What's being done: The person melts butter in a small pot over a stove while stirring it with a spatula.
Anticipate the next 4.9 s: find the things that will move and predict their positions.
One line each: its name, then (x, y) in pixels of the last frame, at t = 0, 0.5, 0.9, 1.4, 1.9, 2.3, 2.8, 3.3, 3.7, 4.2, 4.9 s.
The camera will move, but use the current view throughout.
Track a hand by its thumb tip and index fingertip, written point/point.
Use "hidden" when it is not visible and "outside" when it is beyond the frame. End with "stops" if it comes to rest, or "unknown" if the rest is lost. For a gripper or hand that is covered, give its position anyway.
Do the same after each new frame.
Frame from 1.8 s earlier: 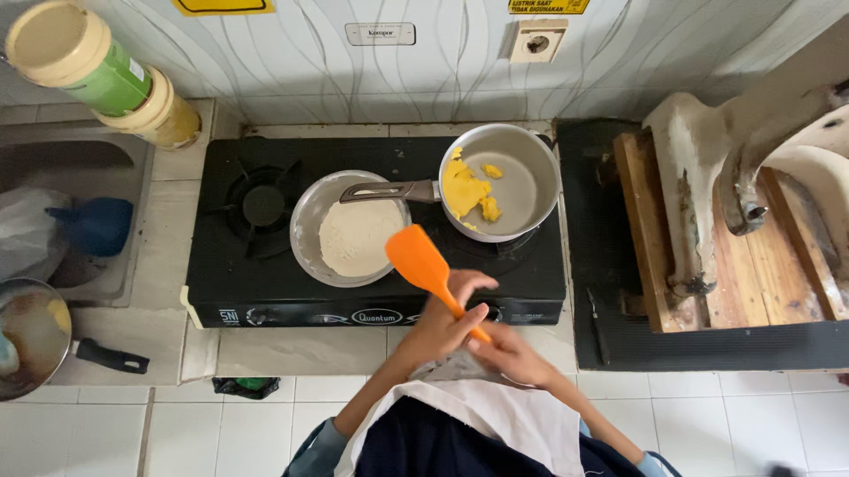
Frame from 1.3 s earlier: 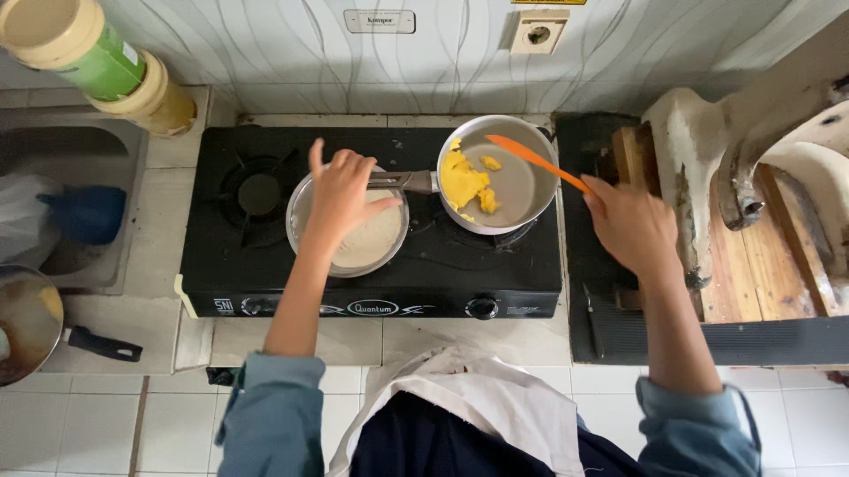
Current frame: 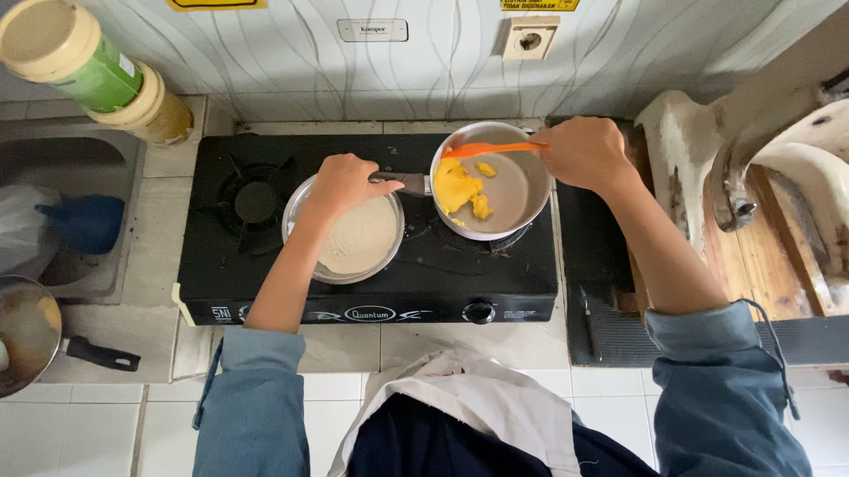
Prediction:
orange silicone spatula: (499, 148) (496, 174) (494, 149) (466, 173) (498, 173) (480, 178) (469, 185) (488, 172) (484, 180) (476, 186) (518, 161)
lump of yellow butter: (456, 187) (467, 204) (461, 195) (465, 200) (486, 202) (486, 199) (485, 200) (489, 200) (489, 199) (490, 198) (495, 190)
right hand: (538, 149)/(533, 147) (544, 175)/(551, 171) (542, 146)/(533, 139) (519, 157)/(528, 162) (559, 149)/(539, 153) (535, 154)/(549, 148) (514, 153)/(503, 158) (544, 137)/(520, 139) (533, 142)/(540, 140) (517, 157)/(501, 160) (562, 171)/(569, 176)

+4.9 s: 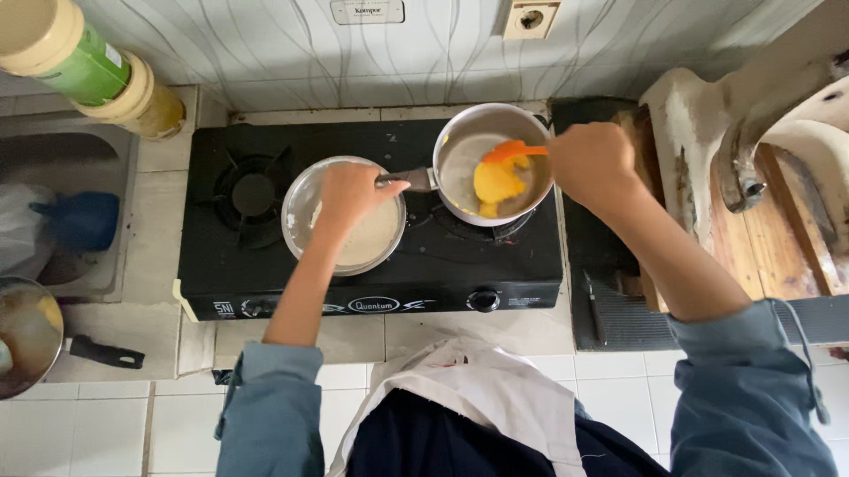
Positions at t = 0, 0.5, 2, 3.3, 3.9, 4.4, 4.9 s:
orange silicone spatula: (520, 151) (547, 194) (531, 174) (536, 225) (565, 253) (567, 220) (562, 235)
lump of yellow butter: (497, 182) (493, 191) (501, 158) (506, 183) (520, 202) (508, 209) (505, 210)
left hand: (407, 188)/(376, 186) (414, 235)/(393, 251) (462, 272)/(474, 276) stops
right hand: (565, 160)/(572, 166) (606, 211)/(588, 198) (593, 190)/(558, 177) (584, 280)/(562, 245) (608, 311)/(591, 275) (639, 264)/(627, 245) (617, 284)/(599, 257)

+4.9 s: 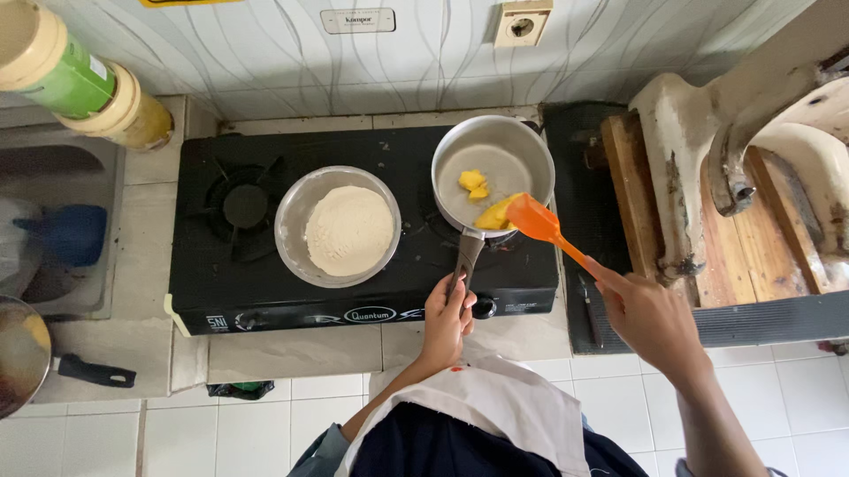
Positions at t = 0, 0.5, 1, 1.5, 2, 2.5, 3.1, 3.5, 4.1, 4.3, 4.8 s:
orange silicone spatula: (554, 237) (582, 260) (547, 226) (526, 194) (515, 205) (531, 186) (494, 211) (524, 187) (498, 194) (516, 212) (516, 180)
lump of yellow butter: (497, 213) (506, 215) (506, 208) (485, 198) (475, 188) (488, 180) (461, 197) (487, 179) (465, 182) (479, 197) (480, 167)
right hand: (610, 285)/(592, 259) (639, 306)/(618, 273) (614, 244)/(586, 226) (590, 220)/(558, 205) (565, 227)/(547, 210) (571, 201)/(575, 195) (535, 233)/(531, 224) (564, 216)/(562, 207) (533, 222)/(534, 214) (556, 238)/(554, 227) (547, 203)/(549, 197)

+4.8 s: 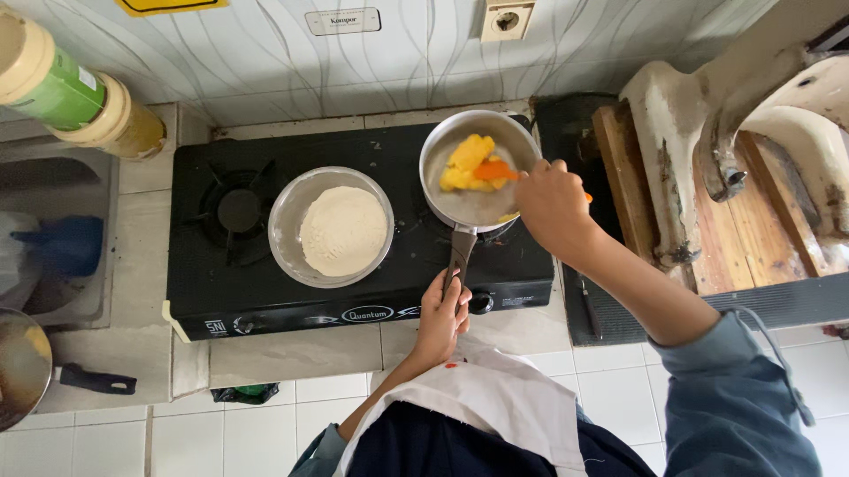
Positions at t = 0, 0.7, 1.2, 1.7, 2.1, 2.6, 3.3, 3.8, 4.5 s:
orange silicone spatula: (504, 174) (500, 206) (529, 227) (565, 240) (525, 213) (570, 235) (505, 194) (514, 180) (512, 221)
lump of yellow butter: (468, 162) (463, 191) (476, 190) (476, 188) (471, 191) (476, 189) (478, 195) (479, 194) (467, 191)
right hand: (537, 195)/(539, 189) (536, 238)/(535, 227) (573, 270)/(564, 242) (644, 283)/(612, 256) (576, 255)/(563, 231) (626, 279)/(612, 258) (552, 224)/(538, 209) (560, 196)/(536, 183) (559, 259)/(544, 235)

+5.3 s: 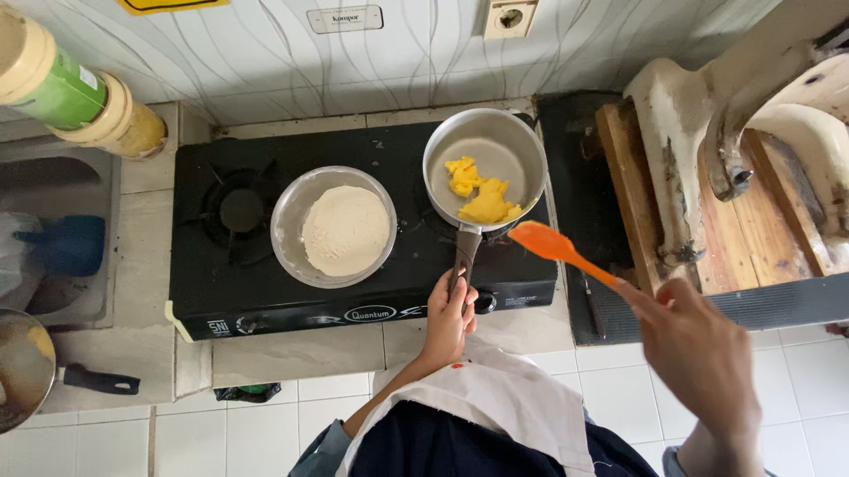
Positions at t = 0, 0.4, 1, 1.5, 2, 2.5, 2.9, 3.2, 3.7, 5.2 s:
orange silicone spatula: (570, 256) (565, 219) (516, 213) (513, 203) (498, 178) (498, 192) (497, 191) (504, 173) (488, 172) (472, 198)
lump of yellow butter: (487, 201) (486, 202) (477, 190) (474, 194) (470, 190) (473, 197) (480, 201) (471, 197) (462, 194) (481, 192)
right hand: (650, 307)/(625, 289) (637, 268)/(629, 253) (558, 238)/(550, 225) (567, 218)/(551, 212) (548, 206)/(528, 186) (546, 221)/(527, 200) (544, 216)/(525, 198) (552, 198)/(534, 187) (542, 199)/(518, 178) (521, 229)/(503, 210)

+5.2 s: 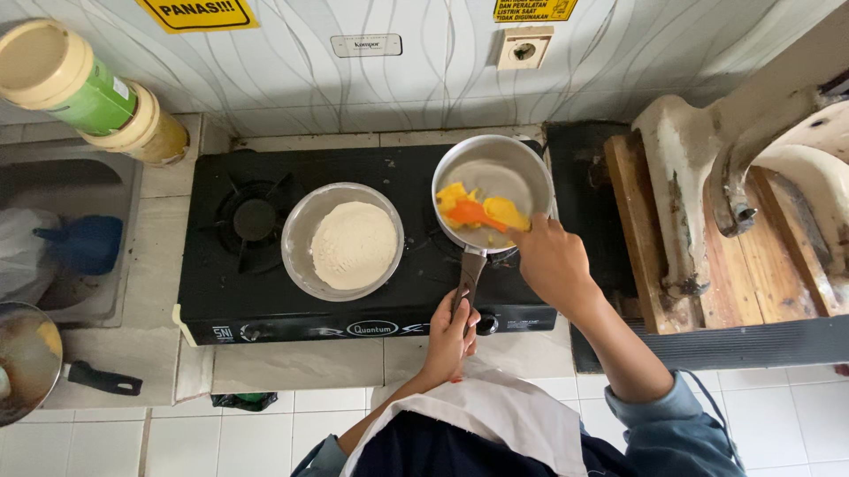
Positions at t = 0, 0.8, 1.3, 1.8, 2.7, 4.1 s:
orange silicone spatula: (482, 217) (528, 203) (483, 214) (519, 215) (513, 232) (534, 237)
lump of yellow butter: (491, 212) (488, 188) (467, 217) (509, 198) (496, 200) (483, 210)
right hand: (529, 249)/(511, 230) (571, 232)/(555, 215) (527, 242)/(514, 225) (568, 245)/(547, 225) (552, 273)/(550, 253) (593, 283)/(585, 277)

